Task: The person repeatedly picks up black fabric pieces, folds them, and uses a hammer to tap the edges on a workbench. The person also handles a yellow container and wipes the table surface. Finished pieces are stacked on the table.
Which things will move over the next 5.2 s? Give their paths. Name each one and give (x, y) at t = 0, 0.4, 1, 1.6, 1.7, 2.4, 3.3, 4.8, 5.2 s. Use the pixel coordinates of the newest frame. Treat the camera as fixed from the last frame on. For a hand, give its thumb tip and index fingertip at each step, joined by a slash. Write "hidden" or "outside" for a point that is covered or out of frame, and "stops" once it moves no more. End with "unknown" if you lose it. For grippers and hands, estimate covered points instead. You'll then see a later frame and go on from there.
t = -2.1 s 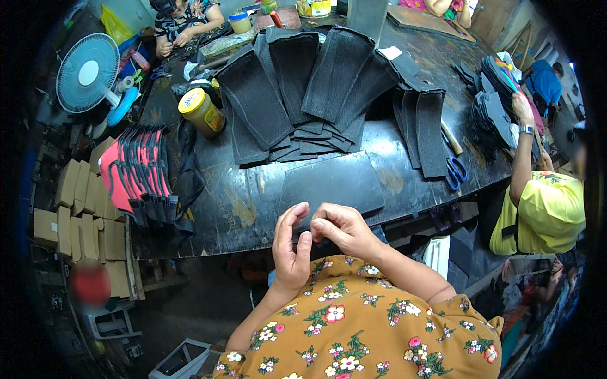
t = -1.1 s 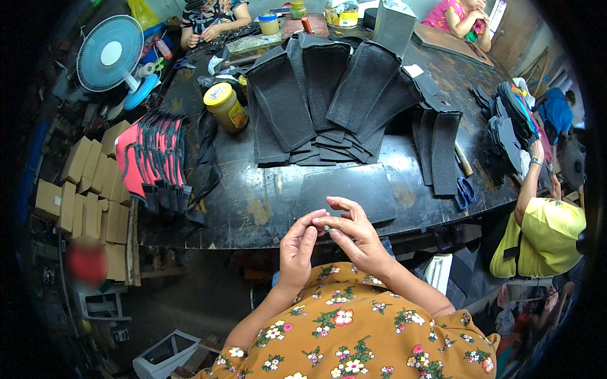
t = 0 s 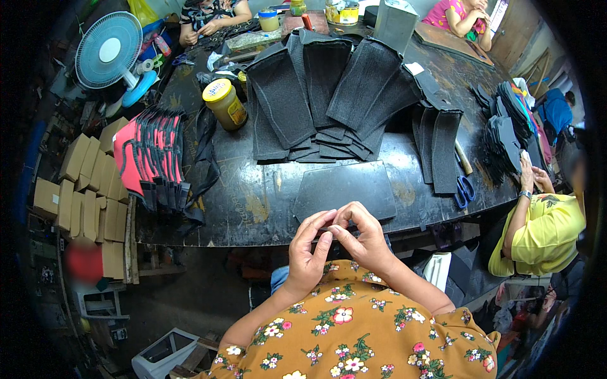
left hand: (330, 233)/(332, 214) (328, 230)/(328, 215) (319, 227)/(318, 220) (320, 225)/(330, 216) (320, 225)/(328, 217) (327, 194)/(323, 175) (243, 297)/(235, 289) (168, 236)/(191, 224) (206, 268)/(208, 219)
right hand: (331, 228)/(343, 228) (336, 238)/(325, 227) (337, 249)/(324, 224) (335, 262)/(327, 226) (335, 263)/(327, 226) (430, 183)/(366, 166) (416, 167)/(345, 153) (264, 328)/(221, 274) (224, 294)/(196, 223)

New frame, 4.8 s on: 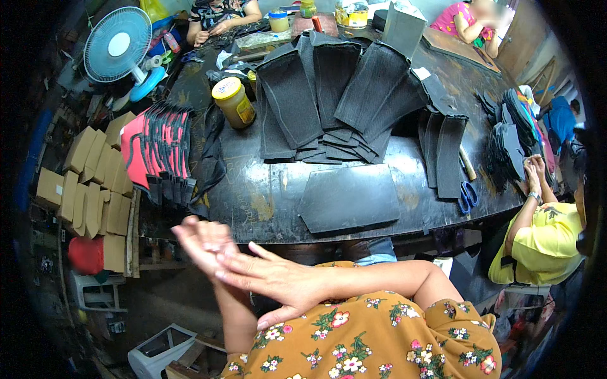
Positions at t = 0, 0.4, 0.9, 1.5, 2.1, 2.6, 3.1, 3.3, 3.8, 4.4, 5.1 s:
left hand: (172, 230)/(196, 219) (209, 263)/(214, 214) (226, 264)/(217, 204) (216, 232)/(254, 258) (292, 263)/(331, 255) (274, 232)/(275, 227) (290, 229)/(299, 218) (282, 230)/(285, 221) (281, 240)/(282, 243) (258, 285)/(251, 278) (408, 262)/(410, 258)
right hand: (265, 326)/(224, 270) (227, 289)/(202, 218) (227, 259)/(208, 204) (267, 307)/(239, 250) (341, 306)/(295, 273) (310, 285)/(275, 231) (329, 264)/(292, 228) (320, 271)/(287, 231) (320, 284)/(291, 242) (330, 226)/(334, 226) (234, 348)/(220, 330)

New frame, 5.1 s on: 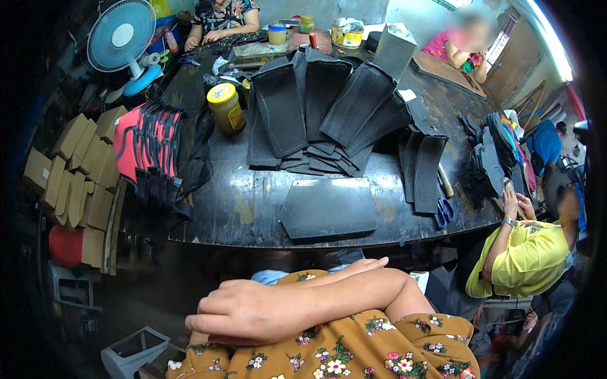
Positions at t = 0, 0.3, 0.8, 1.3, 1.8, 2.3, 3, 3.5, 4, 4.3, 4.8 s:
right hand: (212, 343)/(200, 324) (219, 340)/(202, 321) (225, 333)/(202, 317) (226, 335)/(209, 319) (231, 335)/(234, 322) (230, 327)/(222, 317) (230, 330)/(226, 318) (228, 320)/(203, 307) (224, 317)/(206, 310) (224, 314)/(186, 300) (222, 307)/(186, 290)

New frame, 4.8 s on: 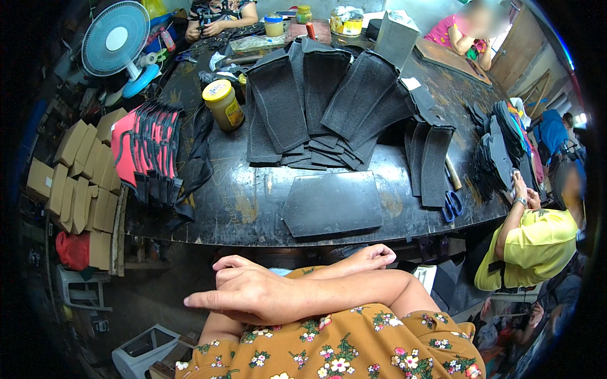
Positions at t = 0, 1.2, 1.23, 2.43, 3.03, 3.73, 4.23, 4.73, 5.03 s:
left hand: (391, 259)/(393, 260) (254, 197)/(267, 192) (254, 194)/(267, 191) (200, 181)/(183, 166) (227, 258)/(221, 264) (292, 171)/(317, 202) (280, 190)/(292, 181) (214, 219)/(197, 194) (266, 224)/(313, 216)
right hand: (224, 310)/(186, 296) (268, 278)/(265, 205) (262, 286)/(253, 217) (282, 259)/(237, 227) (318, 195)/(297, 178) (292, 264)/(305, 171) (272, 260)/(278, 176) (268, 263)/(254, 243) (303, 235)/(276, 246)

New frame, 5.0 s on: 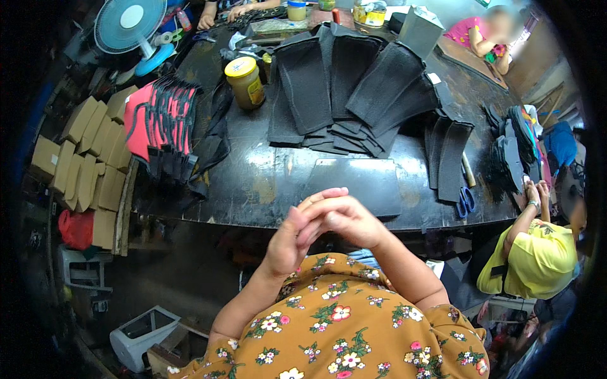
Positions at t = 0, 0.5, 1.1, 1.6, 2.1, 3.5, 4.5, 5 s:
left hand: (290, 204)/(337, 199) (283, 191)/(282, 188) (266, 188)/(261, 191) (248, 243)/(230, 210) (318, 215)/(324, 209) (268, 183)/(264, 171) stops
right hand: (330, 217)/(299, 227) (319, 225)/(314, 162) (361, 197)/(360, 159) (291, 274)/(264, 213) (364, 239)/(381, 181) (429, 247)/(432, 245) (400, 235)/(429, 206) (432, 233)/(436, 224)

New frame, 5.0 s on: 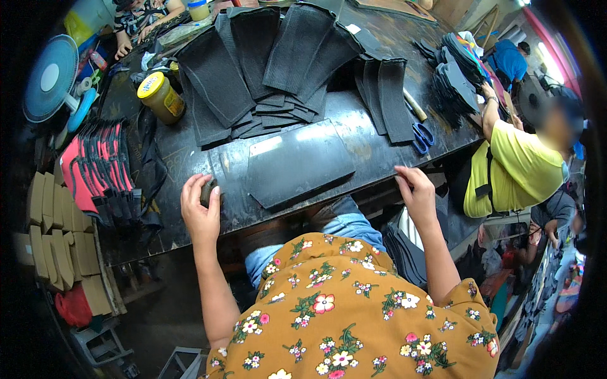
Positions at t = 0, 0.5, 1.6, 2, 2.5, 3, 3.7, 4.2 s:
wooden-handled hammer: (412, 101) (412, 101) (412, 101) (412, 101) (411, 103) (428, 60) (370, 119) (371, 124)
left hand: (214, 189)/(208, 179) (217, 187)/(210, 178) (230, 189)/(219, 173) (229, 191)/(218, 176) (217, 193)/(209, 179) (220, 193)/(211, 180) (256, 190)/(241, 170) (278, 196)/(252, 162)
right hand: (398, 179)/(398, 169) (394, 157)/(395, 153) (340, 159)/(349, 138) (342, 161)/(347, 139) (413, 108)/(419, 99) (430, 84)/(440, 86) (388, 146)/(394, 135) (316, 168)/(316, 134)

